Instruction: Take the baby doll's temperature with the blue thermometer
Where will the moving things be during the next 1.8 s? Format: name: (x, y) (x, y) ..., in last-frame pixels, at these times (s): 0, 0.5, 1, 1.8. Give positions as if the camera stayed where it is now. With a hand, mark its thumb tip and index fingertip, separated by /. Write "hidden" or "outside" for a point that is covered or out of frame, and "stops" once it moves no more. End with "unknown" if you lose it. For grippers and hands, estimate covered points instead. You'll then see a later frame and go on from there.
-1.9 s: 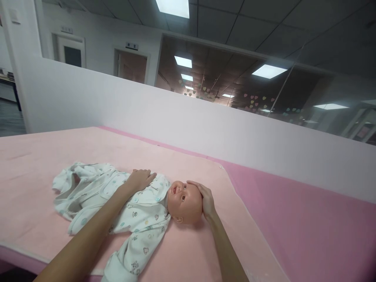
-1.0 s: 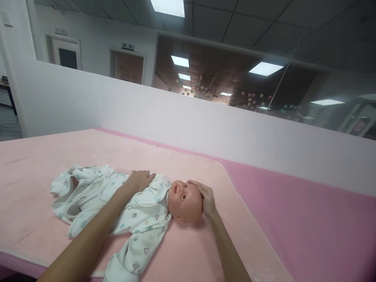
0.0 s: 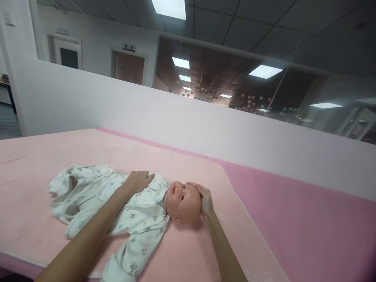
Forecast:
left hand: (150, 178)/(152, 178) (151, 178)/(151, 178) (153, 174)/(150, 177) (153, 209)/(159, 198)

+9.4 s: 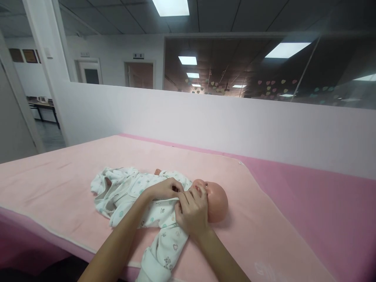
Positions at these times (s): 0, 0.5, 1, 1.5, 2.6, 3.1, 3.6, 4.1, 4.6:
left hand: (180, 196)/(183, 200) (180, 195)/(184, 197) (179, 189)/(181, 189) (177, 192)/(182, 188) (178, 190)/(181, 189) (178, 195)/(181, 193) (178, 191)/(181, 190) (180, 187)/(183, 186) (158, 202)/(167, 191)
right hand: (183, 198)/(179, 199) (183, 197)/(178, 198) (182, 193)/(180, 195) (183, 193)/(180, 194) (181, 192)/(179, 194) (182, 193)/(179, 192) (181, 192)/(180, 194) (179, 192)/(179, 191) (174, 199)/(167, 195)

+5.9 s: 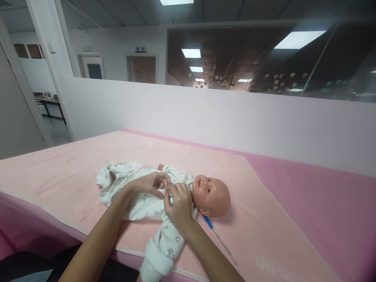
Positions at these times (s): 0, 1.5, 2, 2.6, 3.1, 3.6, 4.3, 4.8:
left hand: (164, 199)/(170, 186) (165, 191)/(169, 186) (165, 191)/(166, 186) (147, 197)/(152, 187) (145, 196)/(148, 186) (146, 194)/(148, 188) (144, 195)/(145, 178) (145, 194)/(147, 181)
right hand: (169, 192)/(166, 191) (165, 194)/(164, 190) (166, 190)/(165, 189) (148, 191)/(151, 190) stops

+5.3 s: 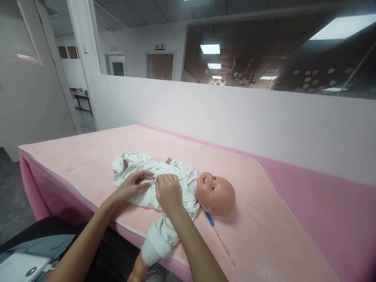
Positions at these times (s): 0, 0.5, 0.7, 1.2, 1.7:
left hand: (152, 182)/(154, 175) (151, 181)/(153, 179) (151, 181)/(154, 178) (151, 182)/(155, 178) (151, 184)/(154, 183)

